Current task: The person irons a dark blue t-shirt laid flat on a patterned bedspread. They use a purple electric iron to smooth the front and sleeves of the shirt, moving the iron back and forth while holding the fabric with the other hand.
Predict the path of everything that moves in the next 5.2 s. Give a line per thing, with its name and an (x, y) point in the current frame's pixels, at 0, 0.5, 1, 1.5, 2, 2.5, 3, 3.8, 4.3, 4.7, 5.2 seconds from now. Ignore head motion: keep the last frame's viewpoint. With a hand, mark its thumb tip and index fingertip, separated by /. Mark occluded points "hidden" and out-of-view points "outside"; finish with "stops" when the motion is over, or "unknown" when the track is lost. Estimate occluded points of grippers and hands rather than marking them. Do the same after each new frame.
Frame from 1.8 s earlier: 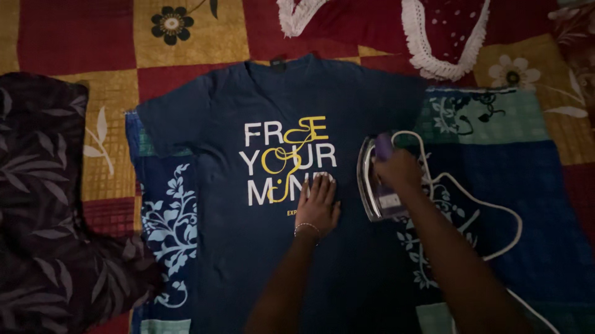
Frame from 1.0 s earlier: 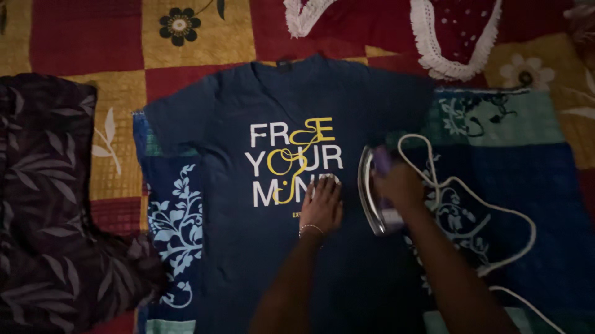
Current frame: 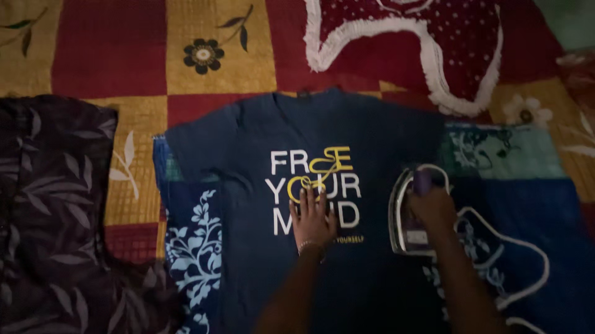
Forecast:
purple electric iron: (415, 212) (366, 144) (326, 133) (325, 123) (309, 126) (370, 135) (382, 129) (389, 130) (394, 139) (404, 141) (412, 231)
left hand: (334, 210)/(324, 188) (330, 200)/(316, 180) (322, 184)/(309, 167) (281, 148)/(267, 131) (277, 149)/(264, 134) (283, 146)/(267, 133) (292, 149)/(275, 133) (311, 152)/(302, 131) (361, 157)/(344, 133) (359, 159)/(348, 138) (355, 178)/(351, 159)
right hand: (407, 188)/(419, 200) (353, 131)/(368, 129) (311, 128)/(327, 117) (311, 119)/(327, 112) (295, 124)/(306, 111) (357, 119)/(375, 126) (369, 111)/(382, 115) (375, 112)/(392, 110) (387, 120)/(405, 125) (397, 121)/(415, 127) (406, 213)/(417, 220)

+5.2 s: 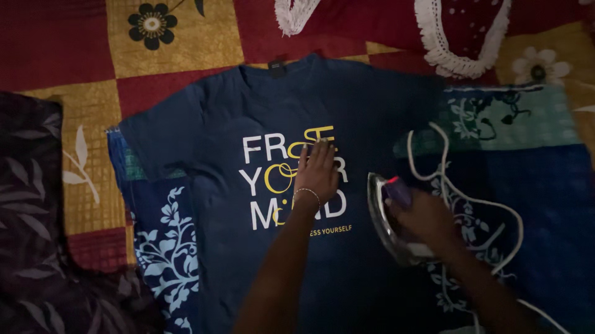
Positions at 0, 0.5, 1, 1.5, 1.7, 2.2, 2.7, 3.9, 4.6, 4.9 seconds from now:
purple electric iron: (398, 220) (393, 211) (392, 206) (427, 193) (462, 181) (429, 167) (391, 205) (387, 191) (392, 164) (383, 108)
left hand: (336, 166)/(331, 144) (338, 197)/(333, 171) (336, 210)/(333, 180) (362, 193)/(357, 168) (384, 186)/(382, 161) (373, 185)/(379, 172) (353, 169)/(347, 162) (335, 171)/(328, 161) (345, 174)/(337, 155) (344, 172)/(337, 155)
right hand: (391, 201)/(402, 207) (384, 193)/(398, 199) (388, 188)/(401, 196) (430, 171)/(435, 188) (459, 160)/(475, 176) (428, 147)/(446, 155) (387, 191)/(399, 191) (379, 174)/(392, 178) (386, 145)/(398, 153) (378, 83)/(387, 86)

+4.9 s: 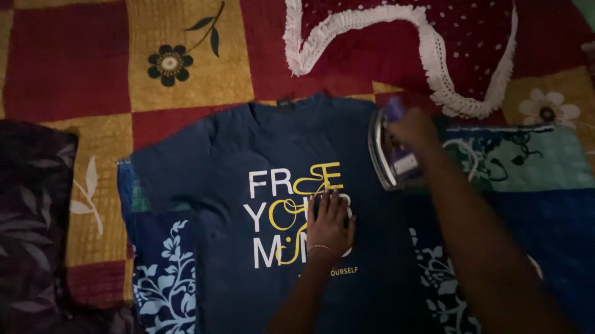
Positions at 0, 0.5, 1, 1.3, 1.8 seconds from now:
purple electric iron: (393, 148) (408, 146) (425, 181) (491, 193) outside
left hand: (353, 216)/(345, 197) (354, 216)/(347, 196) (364, 211)/(349, 186) (406, 194)/(391, 173) (486, 189)/(475, 159)
right hand: (388, 123)/(397, 125) (401, 123)/(413, 128) (422, 156)/(436, 164) (494, 179)/(504, 176) outside

